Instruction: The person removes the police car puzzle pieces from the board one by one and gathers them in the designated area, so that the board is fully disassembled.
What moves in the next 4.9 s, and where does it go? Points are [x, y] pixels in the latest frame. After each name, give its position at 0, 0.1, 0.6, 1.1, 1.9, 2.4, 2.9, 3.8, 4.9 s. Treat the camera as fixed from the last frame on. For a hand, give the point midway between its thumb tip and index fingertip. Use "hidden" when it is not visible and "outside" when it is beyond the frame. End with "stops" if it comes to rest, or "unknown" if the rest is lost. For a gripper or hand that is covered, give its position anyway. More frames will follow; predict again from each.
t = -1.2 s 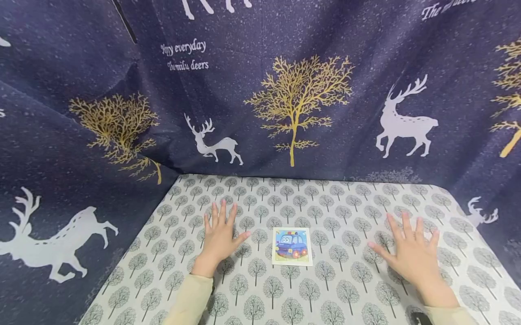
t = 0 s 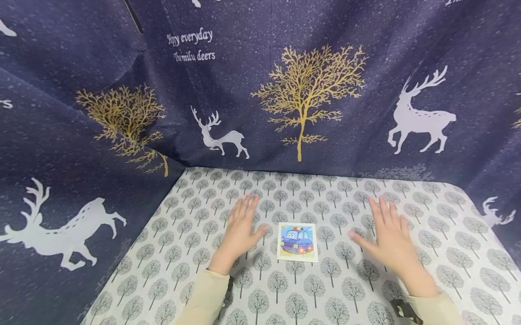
left hand: [261, 211] [264, 212] [274, 221] [284, 238] [282, 247] [287, 254] stops
right hand: [363, 215] [358, 215] [336, 218] [318, 224] [309, 234] [306, 234] [288, 227] [286, 230] [283, 226]

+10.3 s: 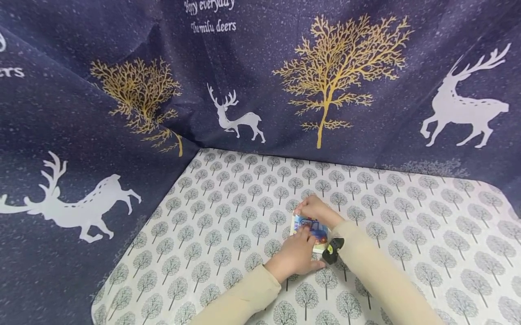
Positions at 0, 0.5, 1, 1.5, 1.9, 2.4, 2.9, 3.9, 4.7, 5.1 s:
light blue corner puzzle piece: [300, 220] [300, 220] [300, 220] [300, 220] [300, 220] [300, 220] [300, 220] [300, 219] [300, 217] [299, 209]

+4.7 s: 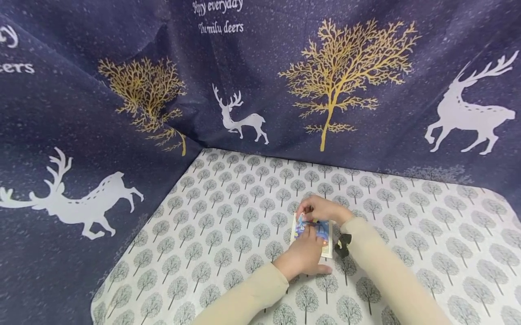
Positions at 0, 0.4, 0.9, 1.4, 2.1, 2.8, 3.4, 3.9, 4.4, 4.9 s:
light blue corner puzzle piece: [302, 219] [301, 212] [300, 202] [347, 210] [379, 228] [370, 222] stops
left hand: [326, 255] [325, 256] [326, 255] [324, 251] [318, 255] [319, 253] [316, 248] [319, 257] unknown

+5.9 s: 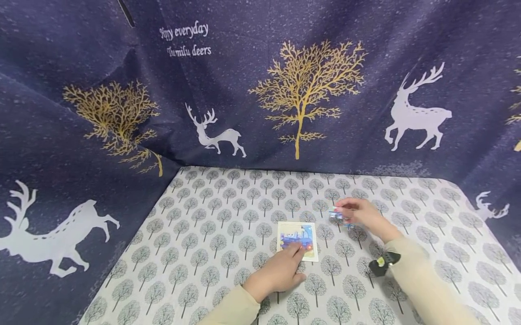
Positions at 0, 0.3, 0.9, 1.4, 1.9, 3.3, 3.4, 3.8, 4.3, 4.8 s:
puzzle piece with police siren lights: [337, 215] [359, 214] [365, 223] [364, 222] hidden [368, 221] stops
light blue corner puzzle piece: [308, 230] [308, 230] [308, 230] [308, 230] [308, 230] [307, 228] [307, 228] [307, 229] [306, 229] [316, 214]
right hand: [335, 210] [360, 211] [367, 219] [367, 221] [339, 212] [308, 230] [308, 229] [307, 227] [308, 227] [317, 212]

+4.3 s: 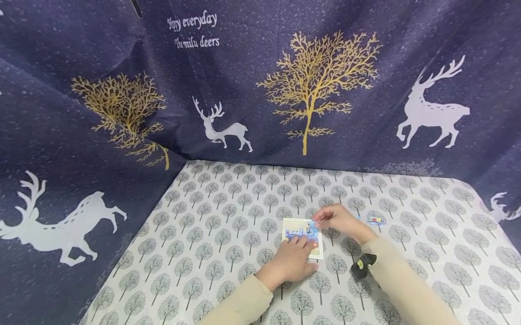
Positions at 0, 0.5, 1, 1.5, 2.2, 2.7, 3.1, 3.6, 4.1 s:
light blue corner puzzle piece: [313, 227] [323, 212] [359, 208] [398, 220] [403, 224] stops
left hand: [317, 254] [316, 254] [318, 255] [318, 255] [318, 257] [312, 257] [305, 258] [299, 264] [299, 265]
right hand: [314, 224] [324, 209] [361, 204] [395, 216] [403, 219] [396, 208] [355, 204] [301, 221] [291, 234]

